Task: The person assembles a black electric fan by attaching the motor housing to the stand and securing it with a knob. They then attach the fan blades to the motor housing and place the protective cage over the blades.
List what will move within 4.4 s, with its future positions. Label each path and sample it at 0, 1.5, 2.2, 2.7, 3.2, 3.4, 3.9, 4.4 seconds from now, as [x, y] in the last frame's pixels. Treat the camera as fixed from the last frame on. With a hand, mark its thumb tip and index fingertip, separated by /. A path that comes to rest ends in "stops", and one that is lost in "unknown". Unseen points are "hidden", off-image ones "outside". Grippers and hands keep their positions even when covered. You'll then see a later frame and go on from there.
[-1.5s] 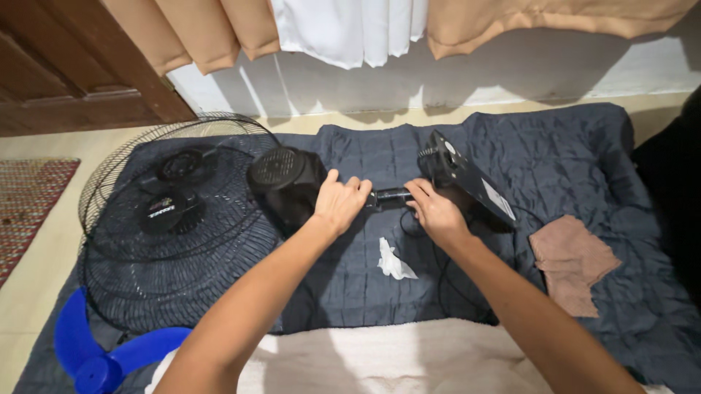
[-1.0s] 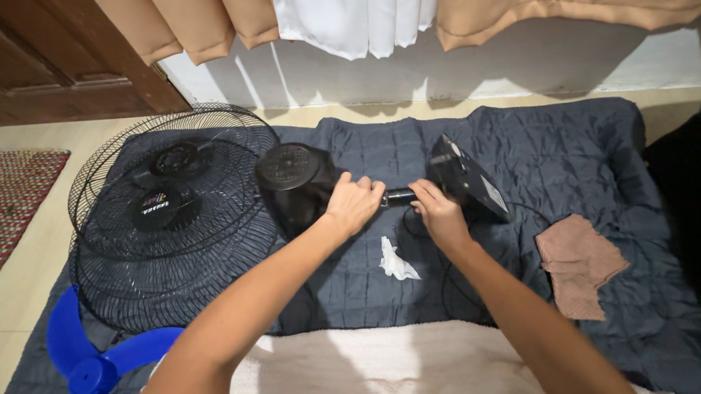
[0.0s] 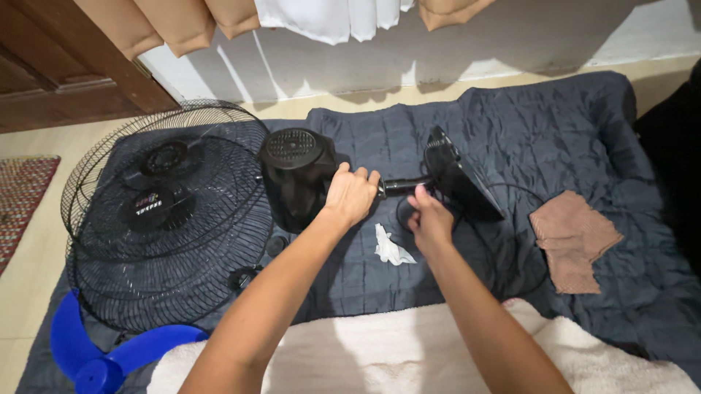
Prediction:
black fan motor housing with mounting arm and control base: [383, 188] [378, 183] [381, 185] [379, 181] [381, 181] [380, 179] stops
left hand: [366, 193]/[370, 183] [360, 186]/[363, 178] [366, 185]/[364, 178] [363, 182]/[362, 178] [365, 183]/[364, 180] [364, 180]/[363, 178] [363, 181]/[363, 176] [358, 176]/[358, 171]
right hand: [420, 189]/[415, 195] [414, 170]/[417, 177] [412, 167]/[417, 180] [413, 167]/[414, 175] [419, 164]/[409, 167] [416, 166]/[407, 166] [420, 168]/[411, 166] [411, 159]/[406, 165]

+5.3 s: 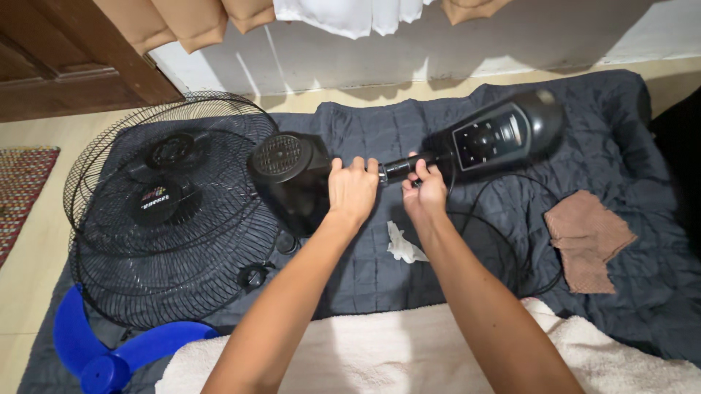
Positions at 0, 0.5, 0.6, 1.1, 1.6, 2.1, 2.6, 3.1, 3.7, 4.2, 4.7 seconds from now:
black fan motor housing with mounting arm and control base: [386, 173] [383, 174] [383, 175] [388, 177] [391, 180] [393, 181] [391, 180] [386, 182] [397, 186] stops
small black screw knob: [415, 183] [418, 184] [420, 184] hidden hidden hidden hidden hidden [422, 206] hidden hidden
left hand: [368, 173]/[369, 167] [366, 175]/[367, 170] [367, 174]/[368, 170] [372, 176]/[371, 173] [376, 176]/[378, 171] [380, 178]/[379, 176] [376, 179]/[376, 176] [372, 179]/[372, 178] [383, 179]/[383, 179] stops
right hand: [422, 158]/[416, 155] [421, 156]/[420, 158] [423, 160]/[426, 154] [423, 166]/[429, 161] [430, 177]/[436, 168] [429, 176]/[428, 175] [434, 168]/[431, 170] [425, 169]/[423, 172] [436, 187]/[436, 180] [434, 181]/[426, 184] [429, 177]/[428, 189]

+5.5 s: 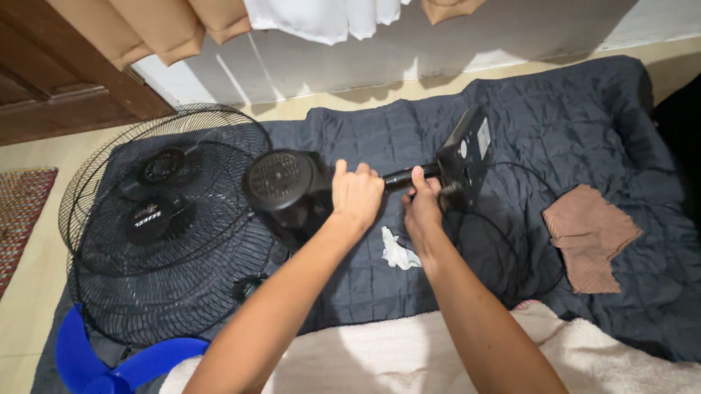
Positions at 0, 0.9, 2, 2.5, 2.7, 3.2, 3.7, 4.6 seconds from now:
black fan motor housing with mounting arm and control base: [388, 182] [395, 185] [397, 192] [396, 194] stops
right hand: [417, 167]/[417, 177] [423, 174]/[425, 190] [424, 181]/[408, 173] [416, 193]/[410, 178] [419, 197]/[410, 184] [416, 196]/[406, 186] [409, 205]/[408, 194] [449, 238]/[442, 208]

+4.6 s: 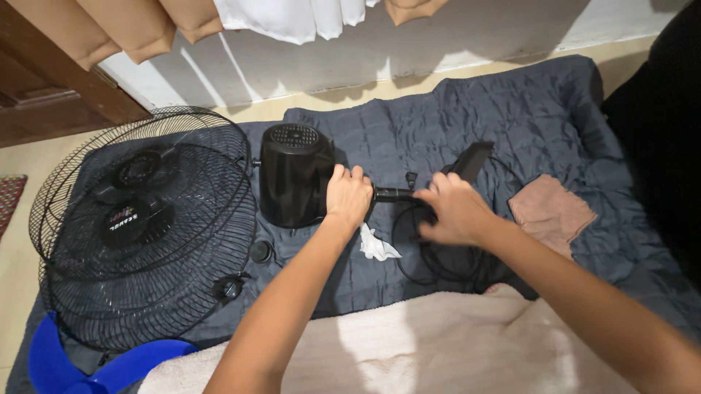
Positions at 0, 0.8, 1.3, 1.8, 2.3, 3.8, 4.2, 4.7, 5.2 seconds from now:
black fan motor housing with mounting arm and control base: [377, 194] [350, 201] [355, 202] [363, 200] [361, 192] [356, 190] [340, 183] [350, 193] [357, 191]
left hand: [362, 189]/[359, 185] [336, 212]/[333, 194] [336, 204]/[340, 192] [351, 194]/[350, 190] [348, 188]/[348, 186] [343, 188]/[345, 183] [332, 199]/[331, 178] [338, 189]/[339, 185] [343, 189]/[341, 186]
right hand: [428, 228]/[421, 199] [422, 170]/[420, 154] [434, 157]/[434, 149] [415, 168]/[431, 148] [415, 167]/[420, 150] [416, 170]/[420, 140] [389, 180]/[410, 117] [405, 159]/[425, 132] [407, 150]/[424, 131]

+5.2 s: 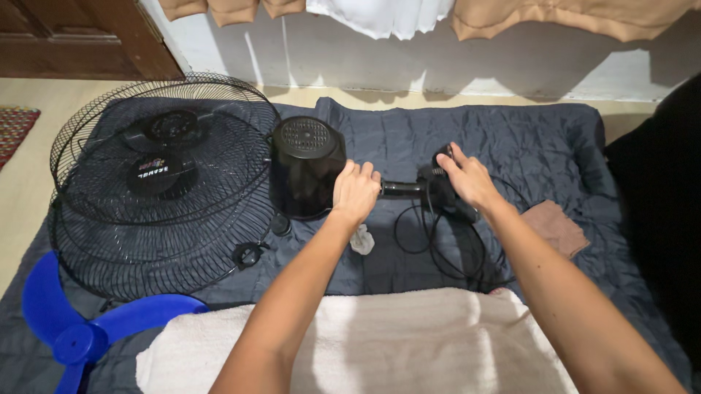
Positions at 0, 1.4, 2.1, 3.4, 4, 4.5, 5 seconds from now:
black fan motor housing with mounting arm and control base: [384, 188] [382, 181] [379, 174] [381, 176] [383, 182] [378, 185] [379, 177]
small black screw knob: hidden hidden [390, 185] [361, 172] [364, 168] [367, 166] [358, 207]
left hand: [371, 184]/[369, 180] [369, 178]/[371, 174] [370, 184]/[376, 162] [378, 170]/[371, 167] [378, 172]/[371, 166] [374, 161]/[367, 161] [363, 193]/[364, 190]
right hand: [442, 158]/[455, 143] [416, 182]/[414, 182] [410, 172]/[399, 172] [403, 176]/[399, 174] [407, 188]/[397, 186] [411, 189]/[407, 184] [414, 184]/[414, 179]

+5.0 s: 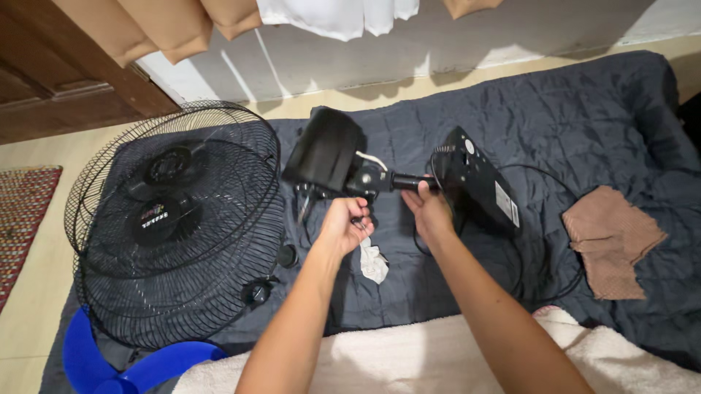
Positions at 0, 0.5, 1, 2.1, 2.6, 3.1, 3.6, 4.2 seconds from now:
black fan motor housing with mounting arm and control base: [383, 181] [385, 179] [375, 176] [295, 179] [304, 185] [326, 188] [336, 183] [344, 185]
small black screw knob: [358, 222] [371, 200] hidden hidden hidden hidden hidden hidden
left hand: [361, 206]/[364, 201] [363, 162]/[374, 182] [343, 176]/[356, 181] [271, 216]/[298, 201] [284, 234]/[309, 191] [311, 244]/[313, 173] [316, 223]/[335, 195] [315, 228]/[334, 194]
right hand: [423, 183]/[423, 177] [420, 186]/[417, 179] [418, 179]/[415, 164] [413, 161]/[399, 123] [431, 169]/[417, 139] [457, 164]/[439, 146] [456, 178]/[441, 141] [453, 162]/[433, 157]

